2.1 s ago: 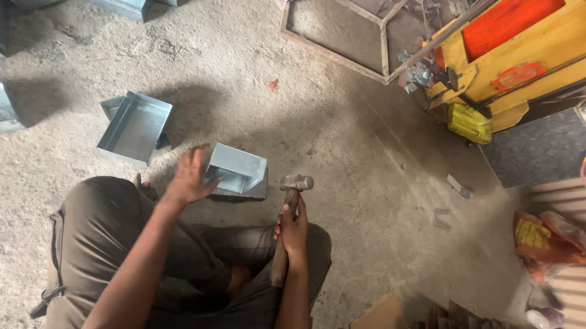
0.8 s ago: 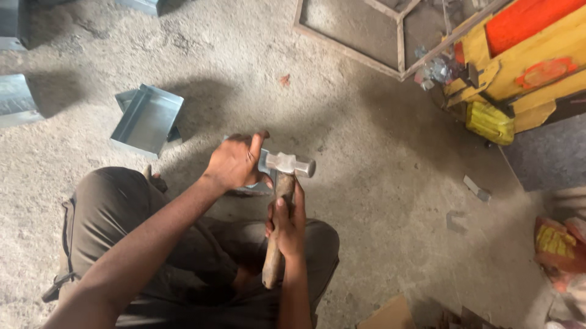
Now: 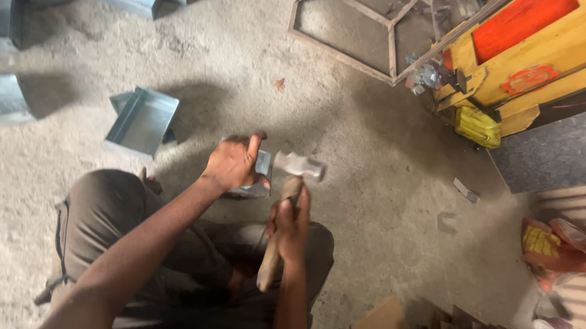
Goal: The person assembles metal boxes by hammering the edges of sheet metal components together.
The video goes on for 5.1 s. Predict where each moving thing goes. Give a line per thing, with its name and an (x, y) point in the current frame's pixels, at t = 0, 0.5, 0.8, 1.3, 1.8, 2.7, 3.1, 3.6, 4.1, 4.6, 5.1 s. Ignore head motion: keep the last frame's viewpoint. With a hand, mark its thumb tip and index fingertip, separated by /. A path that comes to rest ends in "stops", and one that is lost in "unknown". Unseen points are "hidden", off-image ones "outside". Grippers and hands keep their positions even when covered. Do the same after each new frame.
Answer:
hammer with wooden handle: (288, 201) (289, 199) (306, 210) (305, 211) (301, 213) (296, 212) (296, 213) (279, 208) (273, 206) (281, 196) (272, 197)
galvanized sheet metal box: (245, 166) (238, 166) (241, 164) (229, 177) (231, 176) (225, 174) (226, 175) (223, 169) (218, 163) (217, 180) (215, 181)
left hand: (270, 184)/(260, 133) (262, 186)/(253, 129) (229, 174)/(214, 143) (236, 177)/(238, 155) (225, 168)/(220, 155) (227, 185)/(218, 192) (218, 180)/(215, 184) (216, 176)/(219, 180) (216, 174)/(207, 175) (210, 193)/(211, 193) (210, 193)/(210, 197)
right hand: (284, 198)/(297, 176) (285, 194)/(297, 177) (306, 200)/(312, 193) (305, 199)/(307, 195) (304, 199)/(302, 202) (294, 201)/(294, 200) (294, 201)/(296, 200) (271, 204)/(286, 184) (262, 206)/(279, 185) (269, 196)/(288, 174) (261, 195)/(276, 173)

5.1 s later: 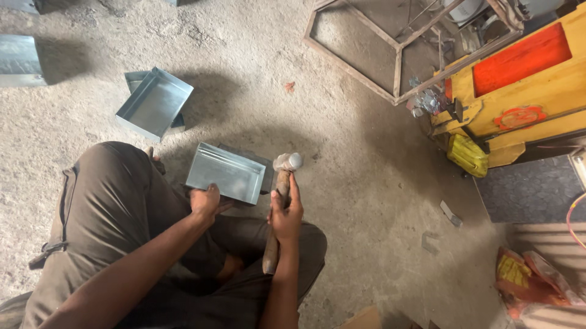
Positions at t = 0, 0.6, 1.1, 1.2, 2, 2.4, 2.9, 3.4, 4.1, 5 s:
hammer with wooden handle: (281, 196) (291, 208) (293, 206) (293, 205) (282, 205) (285, 203) (280, 207) (281, 208) (293, 184) (307, 204)
galvanized sheet metal box: (226, 173) (225, 164) outside outside outside outside hidden hidden hidden hidden
galvanized sheet metal box: (155, 103) (155, 103) (155, 103) (155, 103) (164, 95) (246, 147) (249, 152) (259, 156) (253, 153) (253, 147)
left hand: (216, 184)/(215, 189) (216, 173)/(211, 176) outside outside (180, 117)/(181, 119) (226, 173)/(232, 168) (258, 166)/(257, 132) (247, 158)/(259, 145) (250, 156)/(254, 142) (226, 140)/(232, 119)
right hand: (271, 192)/(287, 173) (288, 198)/(301, 191) (289, 199)/(296, 194) (288, 198)/(296, 193) (276, 199)/(284, 194) (277, 198)/(284, 191) (276, 199)/(284, 191) (275, 201)/(284, 193) (290, 183)/(306, 169) (302, 199)/(320, 189)

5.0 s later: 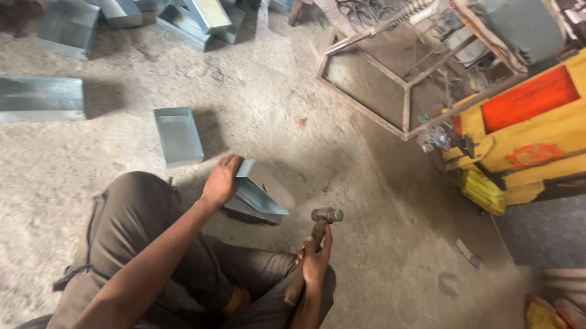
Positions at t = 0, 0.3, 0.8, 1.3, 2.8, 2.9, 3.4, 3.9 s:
hammer with wooden handle: (315, 242) (315, 227) (289, 210) (287, 243) (279, 251) (278, 251) (286, 237) (289, 246)
galvanized sheet metal box: (259, 189) (255, 184) (250, 183) (248, 178) (246, 196) (246, 196) (247, 194) (261, 204)
left hand: (234, 181)/(240, 161) (254, 177)/(261, 167) (248, 175)/(257, 165) (235, 170)/(231, 147) (256, 195)/(267, 179) (256, 195)/(267, 179) (252, 203)/(258, 172) (231, 189)/(227, 169)
right hand: (310, 237)/(328, 226) (305, 233)/(329, 212) (279, 220)/(301, 192) (279, 245)/(300, 225) (276, 248)/(285, 238) (275, 248)/(285, 238) (288, 238)/(296, 229) (318, 243)/(345, 229)

